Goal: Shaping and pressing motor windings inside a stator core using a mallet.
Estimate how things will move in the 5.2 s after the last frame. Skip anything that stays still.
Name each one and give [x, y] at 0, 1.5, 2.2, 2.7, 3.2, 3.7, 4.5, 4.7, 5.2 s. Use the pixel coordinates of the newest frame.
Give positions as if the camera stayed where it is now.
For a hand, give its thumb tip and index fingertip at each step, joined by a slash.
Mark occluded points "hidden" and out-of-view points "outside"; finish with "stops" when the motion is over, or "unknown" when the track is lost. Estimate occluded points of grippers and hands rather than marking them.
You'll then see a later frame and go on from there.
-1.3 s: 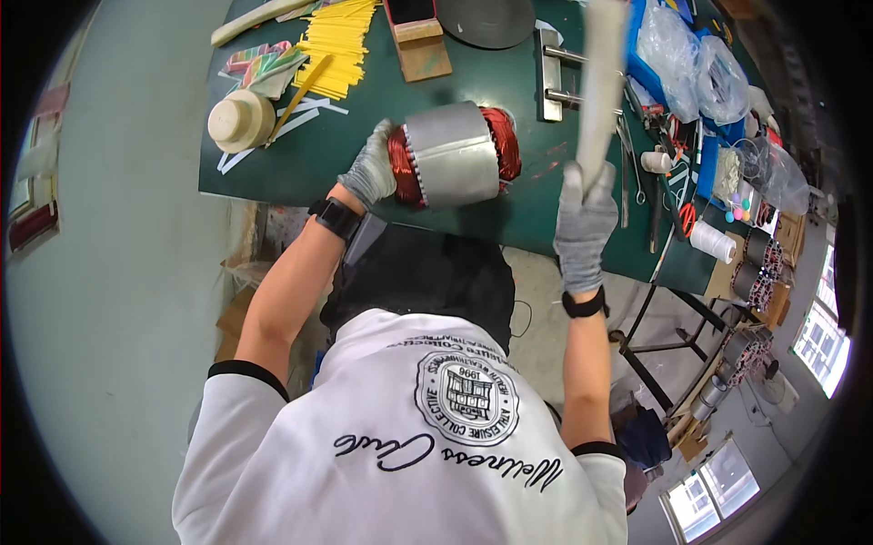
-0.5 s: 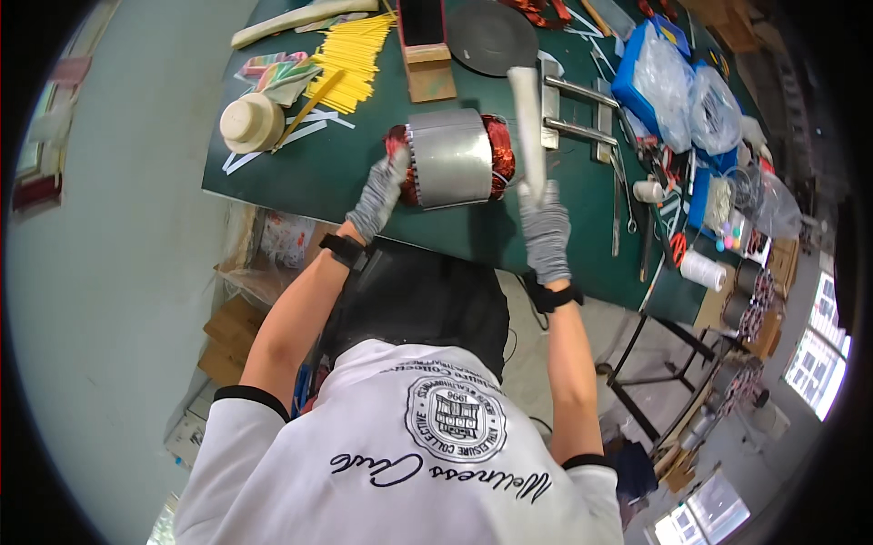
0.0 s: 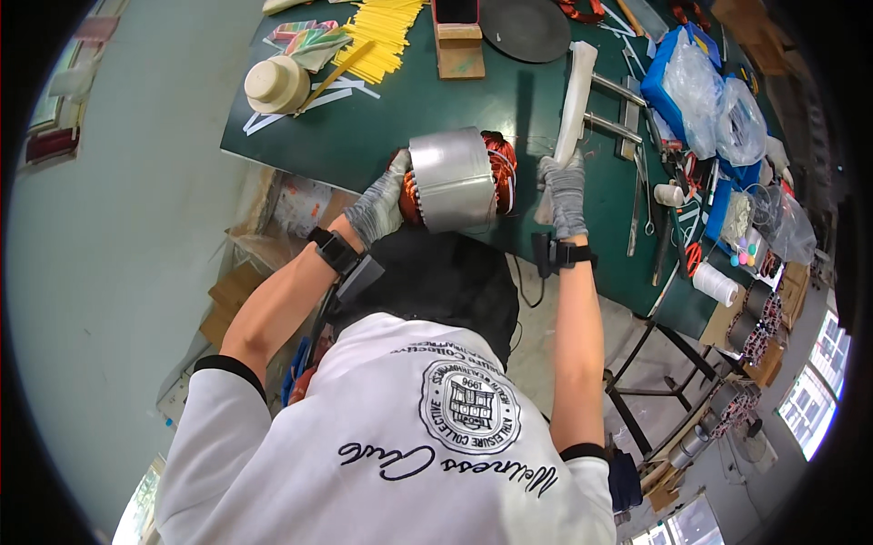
steel stator core with copper windings: [454, 178] [459, 163] [458, 167] [452, 162] [448, 149] [444, 142] [445, 160] [443, 151] [430, 127]
long white shaping stick: [569, 129] [580, 137] [536, 139] [504, 127] [587, 110] [542, 146] [638, 203] stops
left hand: [409, 144]/[431, 157] [408, 136]/[433, 147] [408, 141]/[432, 152] [399, 128]/[422, 140] [395, 108]/[419, 119] [397, 102]/[417, 110] [389, 121]/[391, 129] [392, 124]/[394, 132] [385, 116]/[389, 112]
right hand: [541, 150]/[547, 147] [539, 201]/[564, 162] [533, 176]/[537, 136] [514, 179]/[518, 136] [548, 163]/[577, 127] [532, 196]/[563, 169] [504, 203]/[503, 170] [470, 187]/[468, 151] [453, 152]/[469, 115]

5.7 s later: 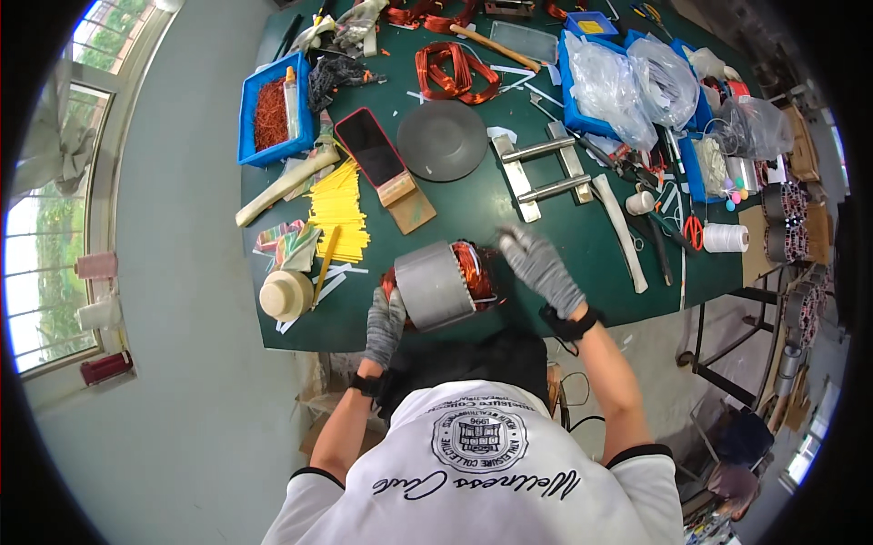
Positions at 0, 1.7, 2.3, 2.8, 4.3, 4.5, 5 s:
steel stator core with copper windings: [436, 283] [416, 276] [418, 261] [432, 296] [529, 273] stops
dark round plate: [442, 140] [613, 268] [528, 270] [530, 269] hidden hidden hidden
left hand: [397, 294]/[393, 291] [377, 270]/[382, 259] [370, 246]/[369, 243] [398, 307]/[405, 303] [516, 283]/[500, 234] [509, 251]/[505, 212] [534, 277]/[522, 244]
right hand: [507, 241]/[503, 227] [651, 273]/[648, 265] [547, 276]/[557, 263] [459, 289]/[468, 291] [613, 347]/[606, 340] [586, 364]/[583, 361] [550, 277]/[569, 225]

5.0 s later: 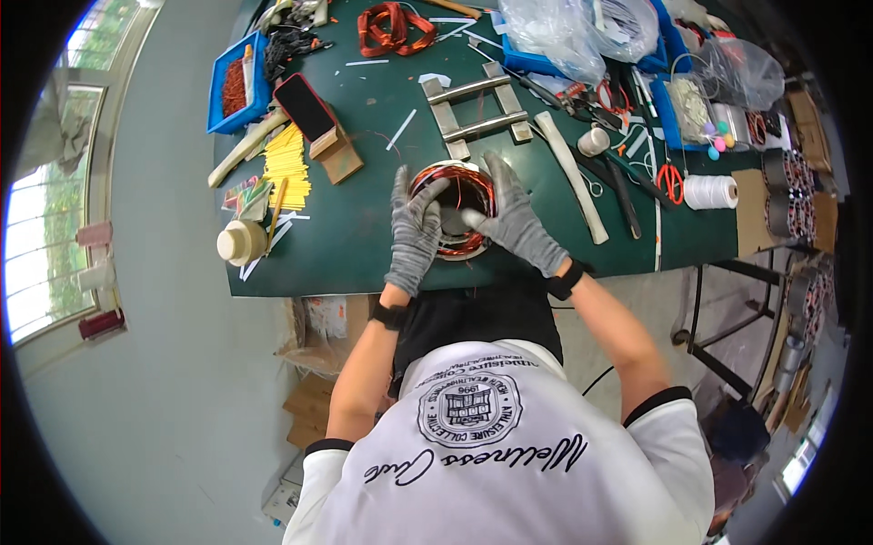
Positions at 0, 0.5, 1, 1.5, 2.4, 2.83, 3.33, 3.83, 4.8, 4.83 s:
white-headed mallet with teal handle: [602, 149] [602, 149] [602, 149] [602, 149] [563, 167] [616, 250] [568, 234] [587, 194] [571, 216] [536, 222]
left hand: [448, 213]/[433, 178] [377, 193]/[383, 179] [387, 246]/[391, 237] [413, 223]/[393, 185] [491, 261]/[495, 231] [474, 253]/[489, 233] [465, 254]/[488, 242] [458, 255]/[474, 230] [440, 250]/[469, 248] [434, 249]/[466, 249]
right hand: [471, 214]/[490, 158] [534, 164]/[512, 175] [568, 238]/[558, 248] [641, 195]/[651, 178] [583, 235]/[589, 220] [565, 298]/[580, 277] [582, 300]/[593, 282] [616, 268]/[633, 254] [578, 273]/[593, 261] [569, 278]/[585, 267]

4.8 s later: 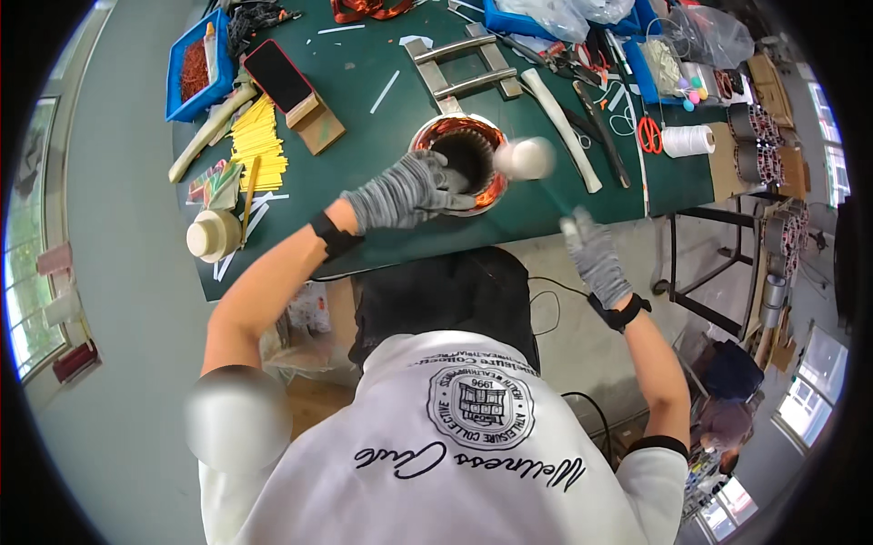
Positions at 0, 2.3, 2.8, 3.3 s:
white-headed mallet with teal handle: [536, 172] hidden [720, 126] [619, 284]
left hand: [437, 209]/[472, 203] [444, 180]/[443, 175] [401, 221]/[388, 189] unknown
right hand: [580, 221]/[590, 211] outside [720, 151]/[711, 144] [577, 328]/[581, 327]

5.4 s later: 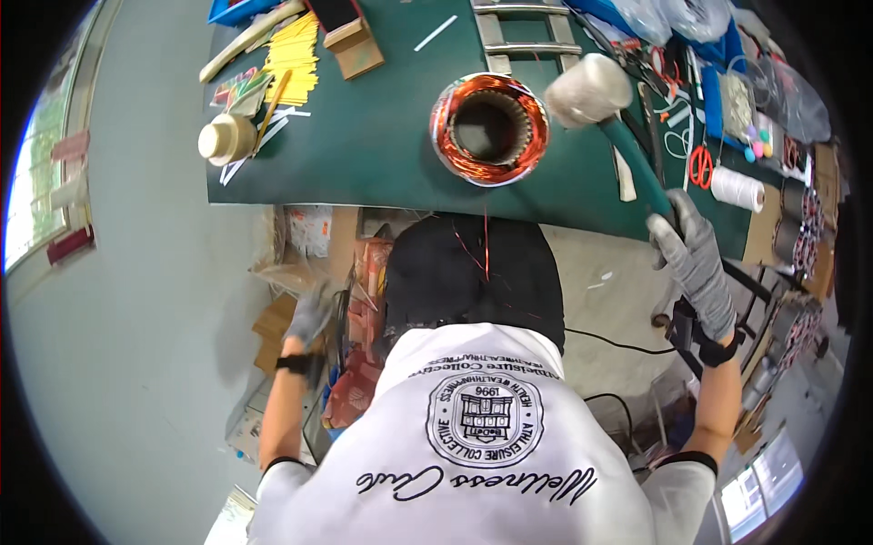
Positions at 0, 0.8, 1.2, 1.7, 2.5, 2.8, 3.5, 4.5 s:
white-headed mallet with teal handle: [607, 119] [548, 36] [561, 19] hidden hidden hidden [527, 137] hidden
left hand: [327, 302]/[324, 283] [469, 135]/[473, 120] [462, 139]/[469, 123] [463, 128]/[471, 122] [468, 135]/[476, 128] [461, 131]/[469, 119] [451, 127]/[458, 116] [455, 126]/[466, 117]
right hand: [652, 217]/[653, 209] [629, 162]/[631, 134] [692, 105]/[674, 122] [765, 127]/[763, 98] [802, 119]/[781, 95] [733, 162]/[722, 131] [668, 184]/[670, 158] [752, 181]/[749, 148]

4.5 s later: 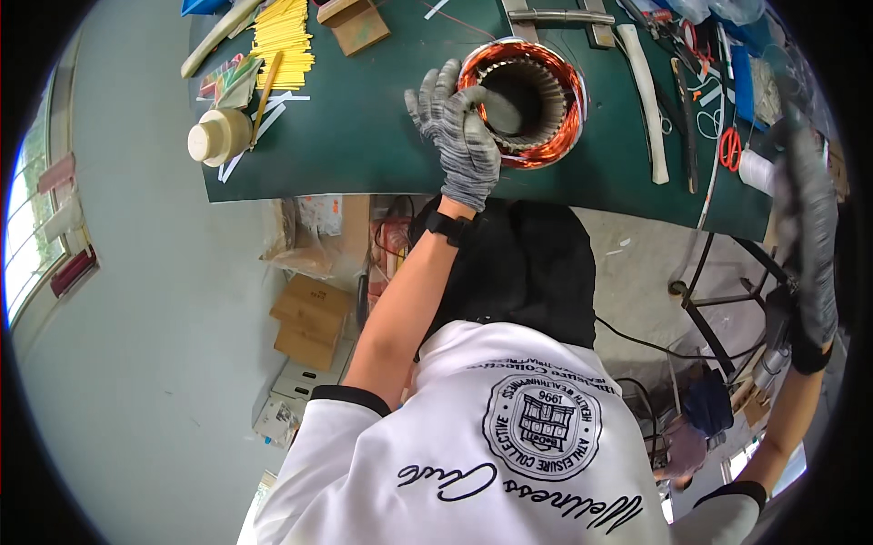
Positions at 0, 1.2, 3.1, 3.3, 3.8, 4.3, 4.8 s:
white-headed mallet with teal handle: hidden [532, 148] hidden hidden [605, 82] [565, 90] [565, 145]
left hand: [474, 110]/[485, 98] [479, 96]/[482, 93] [476, 112]/[486, 97] [478, 109]/[490, 93] [487, 91]/[495, 81] [490, 97]/[499, 92] [489, 89]/[504, 85]
right hand: [793, 195]/[790, 155] [639, 259]/[636, 241] [716, 226]/[721, 183] [764, 199]/[778, 165] [664, 232]/[673, 211] [696, 222]/[715, 197] [615, 272]/[639, 242]

